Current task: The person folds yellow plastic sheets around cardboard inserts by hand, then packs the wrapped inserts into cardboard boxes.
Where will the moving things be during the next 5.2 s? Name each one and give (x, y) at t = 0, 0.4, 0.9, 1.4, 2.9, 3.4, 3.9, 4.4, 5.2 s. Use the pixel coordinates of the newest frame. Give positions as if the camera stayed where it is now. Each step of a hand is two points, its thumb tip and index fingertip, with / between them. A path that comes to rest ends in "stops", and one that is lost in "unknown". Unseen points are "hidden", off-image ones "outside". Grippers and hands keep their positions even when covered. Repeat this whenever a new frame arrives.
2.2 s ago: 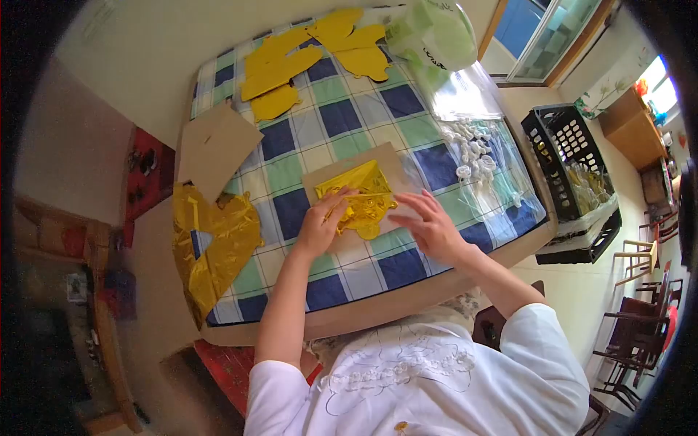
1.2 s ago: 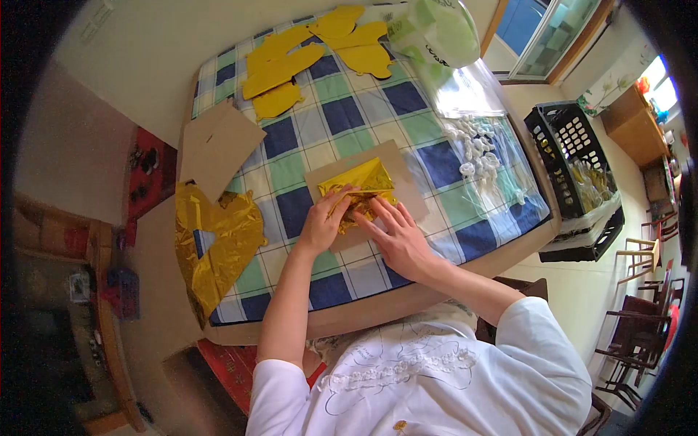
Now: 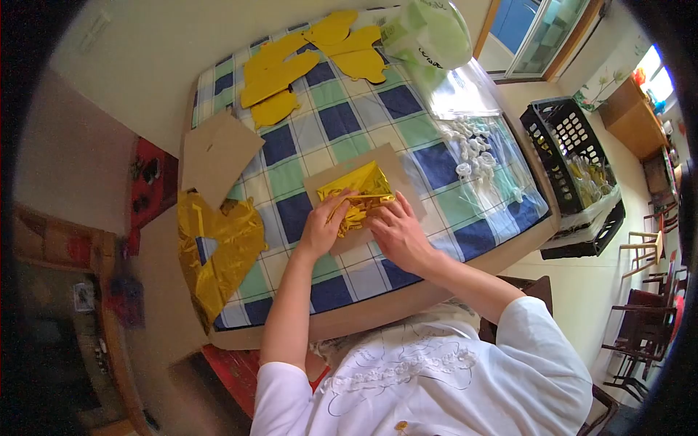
right hand: (381, 232)/(366, 220) (385, 226)/(366, 210) (373, 219)/(365, 210) (385, 215)/(379, 208) (375, 227)/(365, 217) (367, 232)/(357, 215) (380, 240)/(363, 227) (378, 234)/(359, 208) (363, 232)/(356, 220)

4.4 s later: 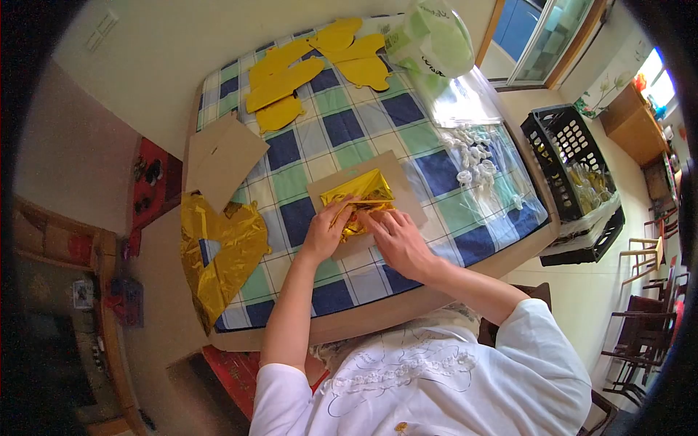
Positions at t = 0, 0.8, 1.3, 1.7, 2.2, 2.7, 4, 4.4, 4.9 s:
right hand: (379, 239)/(362, 214) (365, 237)/(359, 225) (378, 233)/(369, 211) (367, 235)/(361, 211) (375, 239)/(367, 218) (372, 232)/(364, 212) (371, 240)/(363, 226) (401, 245)/(390, 229) (441, 191)/(437, 182)

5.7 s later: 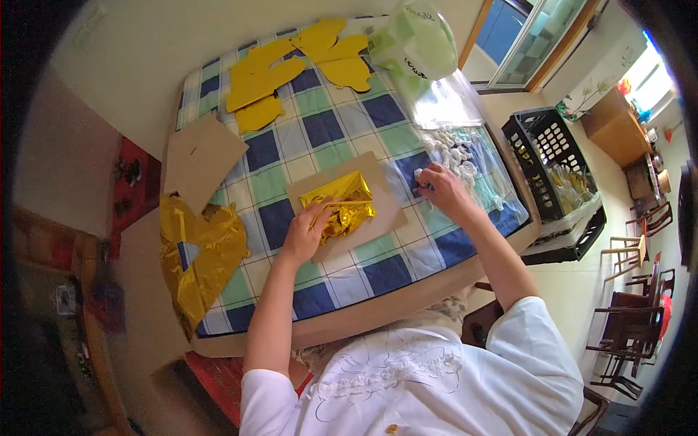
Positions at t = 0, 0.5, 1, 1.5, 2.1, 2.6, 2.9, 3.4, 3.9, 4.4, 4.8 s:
left hand: (327, 210)/(331, 199) (328, 211)/(330, 200) (329, 210)/(330, 199) (327, 214)/(340, 205) (329, 218)/(343, 209) (333, 229)/(343, 216) (340, 231)/(344, 218) (339, 232)/(343, 218) (338, 235)/(344, 222) (338, 234)/(342, 219) (304, 251)/(306, 238)
right hand: (421, 185)/(422, 181) (421, 174)/(424, 174) (346, 242)/(338, 223) (350, 242)/(344, 215) (354, 246)/(350, 219) (360, 257)/(355, 231) (368, 275)/(361, 246) (367, 266)/(360, 244) (379, 246)/(369, 229) (349, 201)/(342, 179) (350, 201)/(344, 178)

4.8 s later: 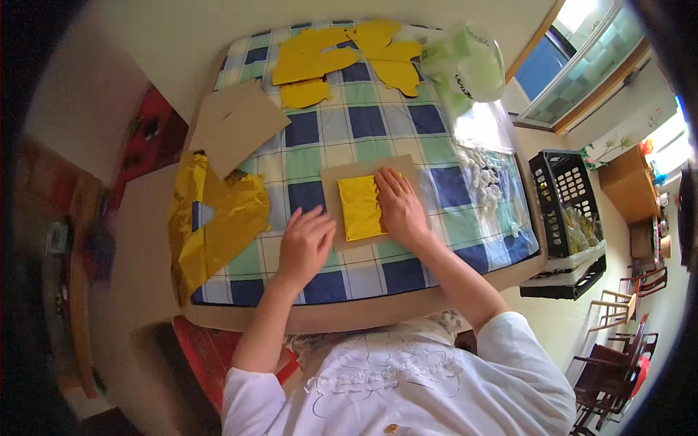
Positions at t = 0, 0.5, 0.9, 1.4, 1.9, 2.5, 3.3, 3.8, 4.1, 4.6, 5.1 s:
gold foil sheet: (369, 206) (376, 205) (375, 203) (377, 203) (380, 201) (379, 202) (378, 204) (379, 200) (386, 205) (443, 233) (434, 239)
brown cardboard insert: (373, 203) (373, 203) (373, 203) (373, 203) (373, 203) (373, 203) (373, 203) (378, 197) (382, 198) (441, 229) (433, 233)
clear plastic bag: hidden hidden hidden hidden hidden (479, 124) (396, 119) (396, 119) (396, 119) (374, 149) (361, 165)
left hand: (329, 236)/(333, 224) (376, 202)/(374, 175) (374, 206)/(352, 174) (372, 189)/(365, 163) (393, 213)/(388, 182) (393, 212)/(388, 183) (393, 212)/(389, 181) (394, 212)/(387, 179) (393, 194)/(385, 166) (367, 196)/(366, 186) (372, 188)/(369, 183)
right hand: (383, 197)/(381, 174) (381, 199)/(381, 175) (386, 199)/(395, 170) (387, 198)/(393, 171) (440, 146)/(444, 138) (445, 116)/(450, 112) (408, 142)/(412, 127) (399, 192)/(401, 187) (401, 200)/(403, 189) (464, 231)/(462, 222) (455, 236)/(455, 225)

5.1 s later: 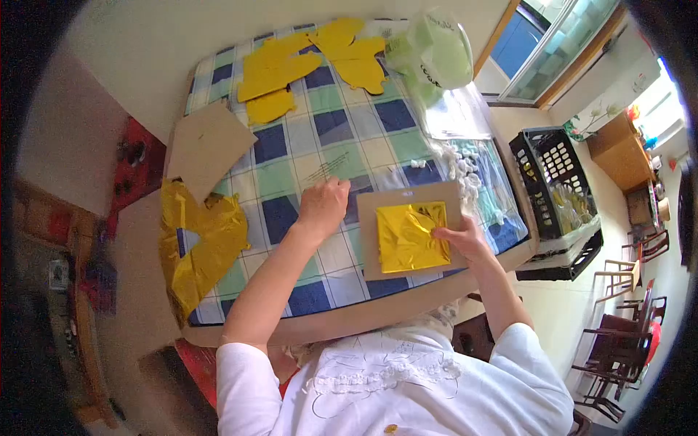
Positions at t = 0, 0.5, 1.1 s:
gold foil sheet: (413, 238) (375, 241) (371, 245)
brown cardboard insert: (412, 231) (374, 239) (370, 243)
clear plastic bag: (327, 174) (338, 179) (347, 180)
left hand: (343, 195)/(339, 190) (360, 200)/(364, 181) (371, 202)/(378, 183)
right hand: (434, 232)/(434, 221) (395, 233)/(412, 193) (391, 234)/(403, 198)

